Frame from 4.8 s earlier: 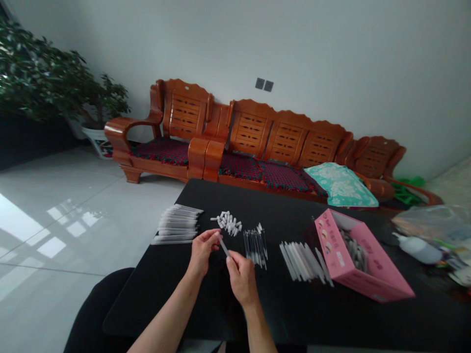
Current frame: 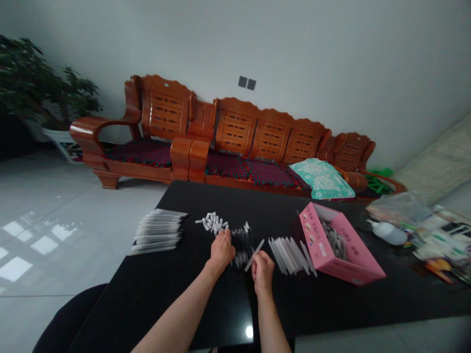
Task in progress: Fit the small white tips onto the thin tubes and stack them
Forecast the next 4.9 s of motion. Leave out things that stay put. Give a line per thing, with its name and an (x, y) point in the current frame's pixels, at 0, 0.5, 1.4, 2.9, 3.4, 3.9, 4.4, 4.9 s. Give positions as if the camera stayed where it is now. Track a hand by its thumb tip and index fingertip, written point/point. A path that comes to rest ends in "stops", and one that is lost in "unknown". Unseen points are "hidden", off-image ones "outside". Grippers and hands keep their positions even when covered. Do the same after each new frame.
translucent white pen tube: (255, 255) (255, 255) (255, 256) (243, 253) (245, 246) (251, 244) (246, 246) (222, 251)
thin ink refill: hidden hidden (226, 250) (213, 244) (213, 250) (226, 257) (235, 252) hidden
left hand: (229, 245)/(230, 234) (226, 244)/(226, 232) (224, 241)/(225, 230) (206, 239)/(204, 239) (215, 248)/(220, 250) (221, 258)/(226, 265) (220, 252)/(225, 260) (205, 236)/(218, 236)
right hand: (254, 255)/(256, 262) (254, 254)/(256, 262) (254, 254)/(256, 263) (239, 251)/(242, 249) (244, 245)/(243, 243) (251, 243)/(250, 240) (246, 245)/(245, 243) (217, 253)/(215, 256)

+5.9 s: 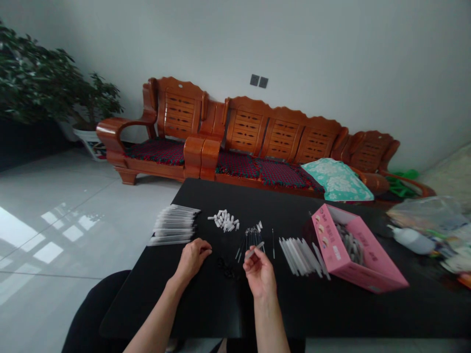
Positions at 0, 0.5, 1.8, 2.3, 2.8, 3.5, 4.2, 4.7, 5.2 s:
small black pen tip: (211, 251) (233, 251) stops
left hand: (211, 251)/(213, 250) (233, 249)/(235, 248) (237, 251)/(234, 246) (234, 247)/(234, 249) (233, 249)/(233, 249) (234, 246)/(233, 250) (235, 248)/(232, 240) (232, 243)/(233, 240) (233, 245)/(233, 241)

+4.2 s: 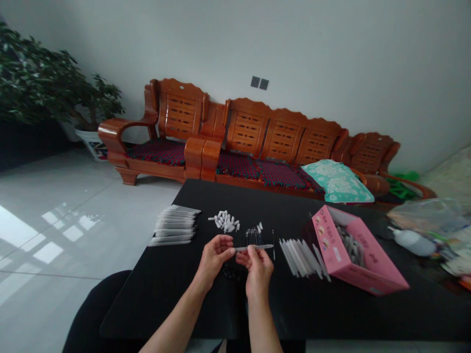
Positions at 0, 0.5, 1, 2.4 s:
left hand: (236, 249)/(232, 241) (233, 244)/(233, 241) (233, 245)/(234, 242) (234, 249)/(233, 251)

